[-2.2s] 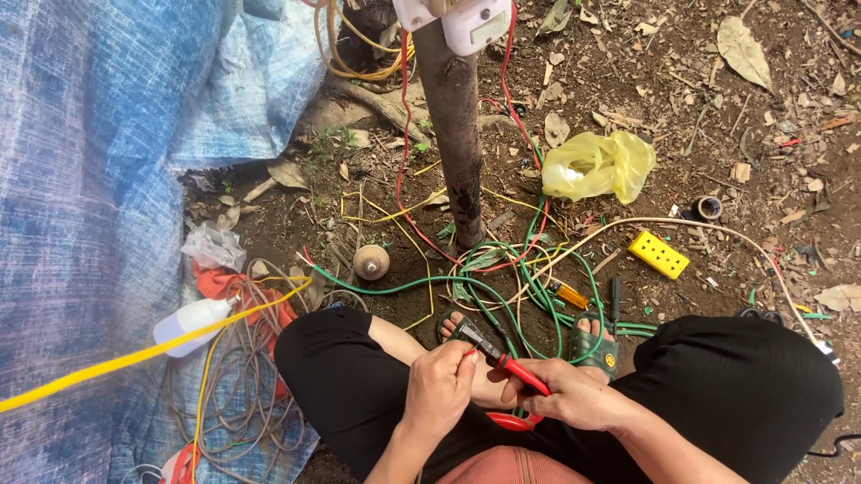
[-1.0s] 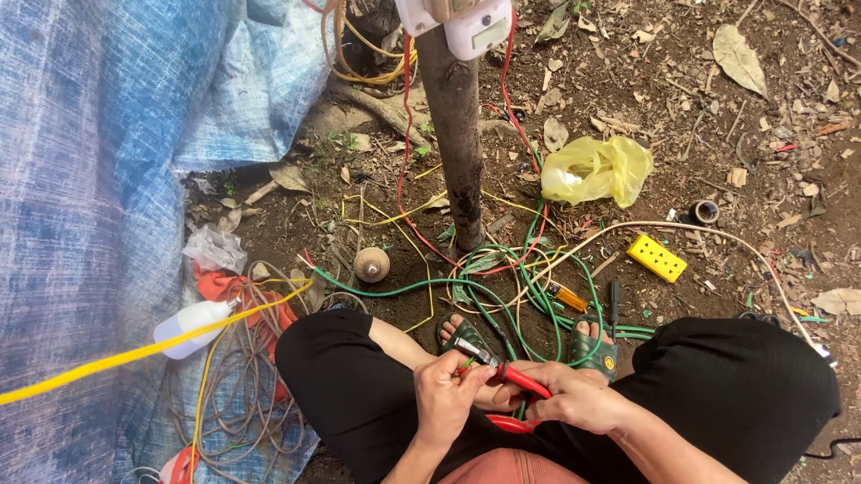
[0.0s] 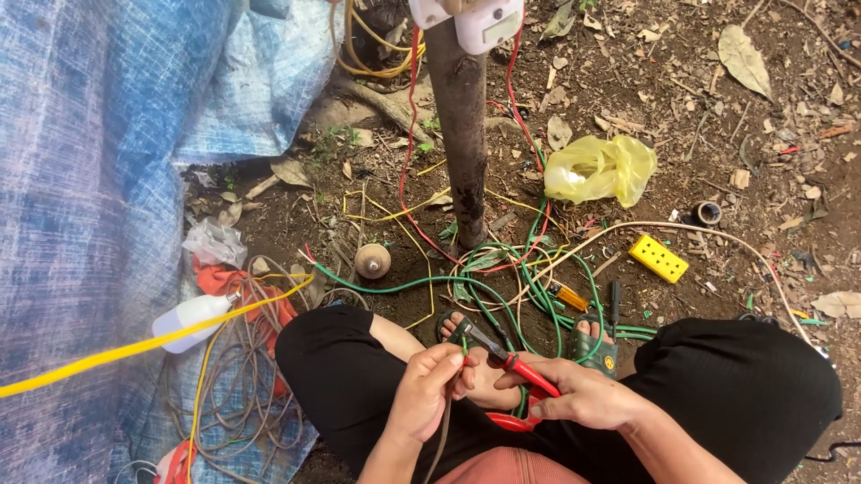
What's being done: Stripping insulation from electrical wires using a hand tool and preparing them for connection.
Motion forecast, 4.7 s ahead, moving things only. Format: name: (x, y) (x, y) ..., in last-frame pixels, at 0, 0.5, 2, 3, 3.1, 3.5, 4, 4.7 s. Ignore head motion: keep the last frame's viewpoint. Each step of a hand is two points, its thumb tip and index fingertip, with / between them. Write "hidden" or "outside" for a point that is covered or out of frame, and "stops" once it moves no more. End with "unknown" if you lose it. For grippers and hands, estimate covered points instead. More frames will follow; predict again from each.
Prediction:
red-handled pliers: (511, 362) (510, 371) (504, 373) (512, 398) (515, 401) (513, 385) (518, 359) (519, 366)
gray cable with colored inner wires: (455, 376) (453, 374) (473, 370) (469, 391) (470, 393) (469, 377) (461, 363) (465, 384)
left hand: (459, 358)/(474, 363) (460, 369)/(468, 375) (472, 371)/(470, 370) (474, 397)/(475, 401) (473, 403)/(477, 401) (475, 383)/(482, 386) (461, 372)/(465, 360) (472, 389)/(482, 394)
right hand: (544, 414)/(504, 381) (542, 424)/(503, 397) (540, 420)/(508, 400) (554, 454)/(508, 436) (556, 461)/(509, 442) (545, 437)/(513, 410) (541, 403)/(501, 358) (547, 380)/(531, 355)

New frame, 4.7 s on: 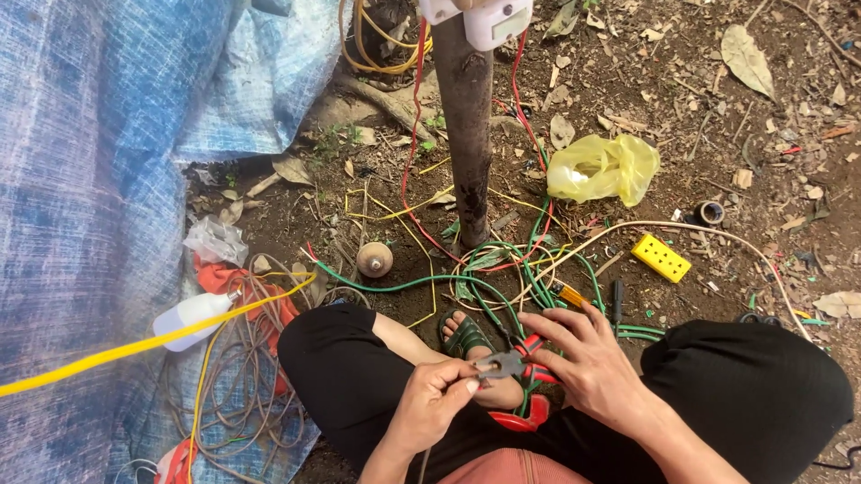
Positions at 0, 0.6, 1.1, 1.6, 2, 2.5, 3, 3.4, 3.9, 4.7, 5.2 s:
red-handled pliers: (519, 363) (521, 377) (522, 381) (521, 381) (522, 382) (521, 368) (519, 364) (518, 351) (547, 329) (533, 353) (532, 351)
gray cable with colored inner wires: (465, 380) (461, 391) (457, 394) (457, 397) (455, 397) (460, 378) (471, 361) (482, 348) (473, 361) (468, 357) (458, 351)
left hand: (472, 386)/(483, 391) (470, 403)/(482, 401) (466, 410)/(480, 404) (465, 412)/(477, 408) (467, 411)/(476, 407) (486, 398)/(480, 385) (512, 358)/(474, 377) (513, 337)/(484, 361) (491, 358)/(493, 341) (474, 354)/(473, 345) (468, 354)/(466, 339)
right hand: (547, 378)/(532, 352) (547, 380)/(540, 362) (546, 382)/(541, 364) (544, 383)/(542, 368) (549, 384)/(544, 369) (545, 374)/(549, 367) (546, 393)/(530, 388) (536, 387)/(521, 387) (553, 350)/(540, 332) (556, 361)/(549, 348) (555, 359)/(546, 345)

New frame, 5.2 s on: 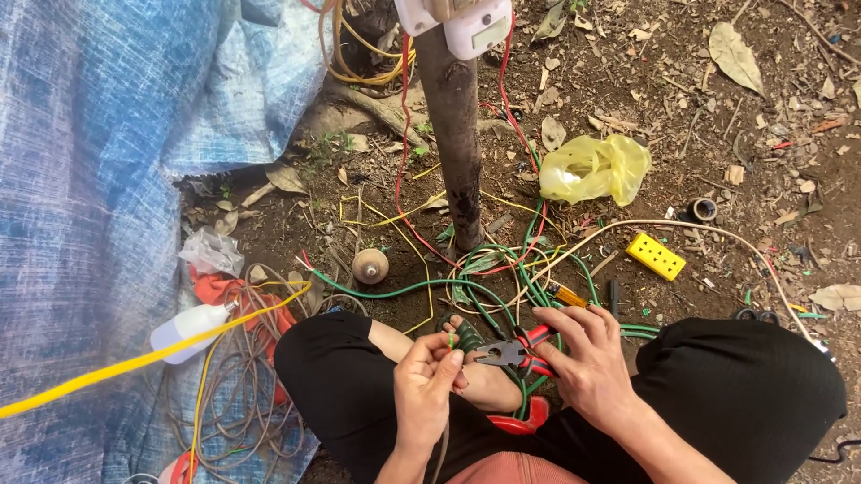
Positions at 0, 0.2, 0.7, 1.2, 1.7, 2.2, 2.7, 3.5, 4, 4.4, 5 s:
red-handled pliers: (523, 352) (521, 354) (516, 357) (517, 361) (519, 366) (517, 363) (629, 270) (521, 364) (520, 367) (517, 366) (634, 279)
gray cable with colored inner wires: (449, 355) (443, 376) (456, 390) (460, 390) (459, 394) (457, 390) (552, 410) (468, 390) (464, 399) (460, 399) (482, 380)
left hand: (460, 357)/(457, 342) (447, 352)/(440, 332) (463, 362)/(469, 355) (466, 379)/(482, 358) (463, 386)/(474, 371) (464, 382)/(469, 365) (551, 419)/(554, 407) (473, 381)/(483, 365) (469, 386)/(482, 370) (463, 383)/(477, 370) (480, 384)/(485, 374)
right hand: (547, 359)/(537, 345) (547, 360)/(537, 348) (541, 361)/(535, 350) (538, 364)/(531, 348) (539, 362)/(523, 340) (535, 369)/(537, 357) (593, 298)/(606, 271) (537, 367)/(535, 352) (536, 369)/(524, 339) (533, 365)/(530, 352) (586, 315)/(588, 291)

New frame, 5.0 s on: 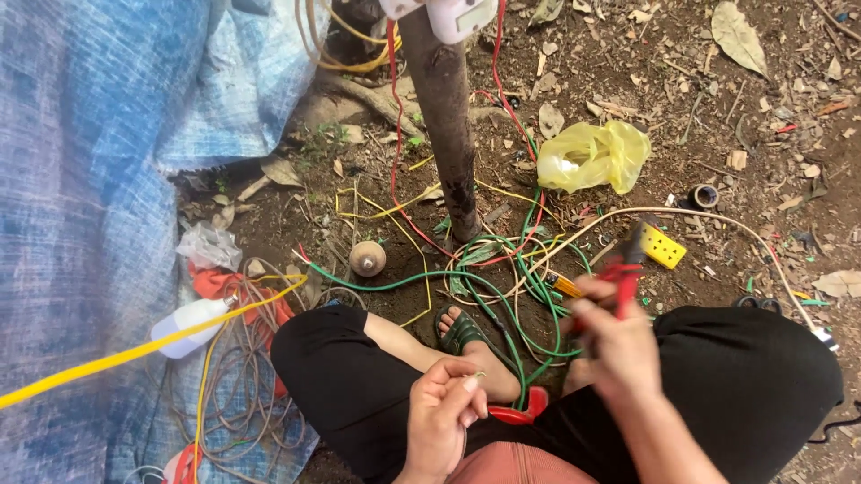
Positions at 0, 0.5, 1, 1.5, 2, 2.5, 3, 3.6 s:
red-handled pliers: (627, 273) (525, 338) (535, 353) (543, 362) (536, 353) (562, 359) (561, 380) (560, 374)
gray cable with colored inner wires: (475, 379) (484, 378) (500, 383) (512, 405) (502, 395) (504, 391) (506, 387) (503, 393)
left hand: (473, 383)/(478, 372) (480, 382)/(485, 373) (492, 386)/(499, 387) (501, 406)/(506, 410) (500, 402)/(499, 393) (504, 398)/(501, 395) (497, 397)/(510, 380) (499, 394)/(503, 391)
right hand: (579, 310)/(581, 286) (502, 384)/(489, 375) (514, 387)/(508, 379) (516, 400)/(520, 399) (512, 402)/(510, 384) (510, 395)/(518, 386) (517, 390)/(521, 389) (510, 394)/(517, 371)

